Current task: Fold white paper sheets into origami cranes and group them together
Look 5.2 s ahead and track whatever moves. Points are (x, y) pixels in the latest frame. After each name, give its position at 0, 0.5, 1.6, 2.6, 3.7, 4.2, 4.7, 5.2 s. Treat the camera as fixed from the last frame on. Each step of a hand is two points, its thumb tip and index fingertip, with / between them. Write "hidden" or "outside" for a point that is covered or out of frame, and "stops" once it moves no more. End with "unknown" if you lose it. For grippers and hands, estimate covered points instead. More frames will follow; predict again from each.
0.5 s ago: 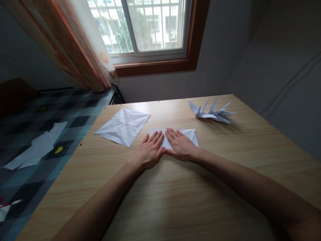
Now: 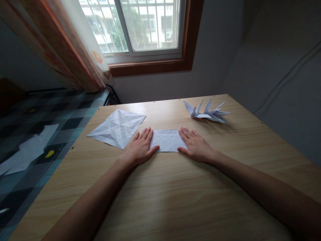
white creased origami paper: (169, 141) (171, 141) (169, 142) (164, 139) (162, 141) (162, 141) (161, 140) (162, 132)
left hand: (158, 146)/(153, 131) (158, 149)/(158, 132) (170, 160)/(172, 156) (165, 152)/(168, 146) (176, 164)/(174, 140) (173, 165)/(173, 142) (174, 162)/(173, 143) (156, 132)/(154, 142)
right hand: (177, 149)/(179, 132) (186, 152)/(187, 132) (180, 169)/(176, 160) (188, 143)/(183, 135) (175, 165)/(172, 140) (189, 157)/(183, 143) (186, 146)/(186, 149) (185, 152)/(177, 148)

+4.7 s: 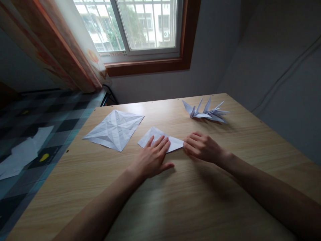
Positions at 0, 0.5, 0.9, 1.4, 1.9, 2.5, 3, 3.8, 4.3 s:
white creased origami paper: (160, 141) (161, 133) (166, 148) (171, 155) (167, 148) (170, 148) (170, 149) (171, 148) (177, 147)
left hand: (174, 163)/(172, 144) (155, 133)/(153, 144) (162, 138)/(160, 137) (164, 156)/(170, 143) (164, 157)/(169, 144) (167, 158)/(171, 144) (168, 160)/(169, 143) unknown
right hand: (186, 147)/(186, 150) (185, 153)/(177, 150) (179, 163)/(168, 161) (184, 166)/(176, 164) (180, 151)/(183, 155) (164, 170)/(165, 139) (170, 169)/(173, 142) (186, 154)/(185, 140) (177, 145)/(171, 130)

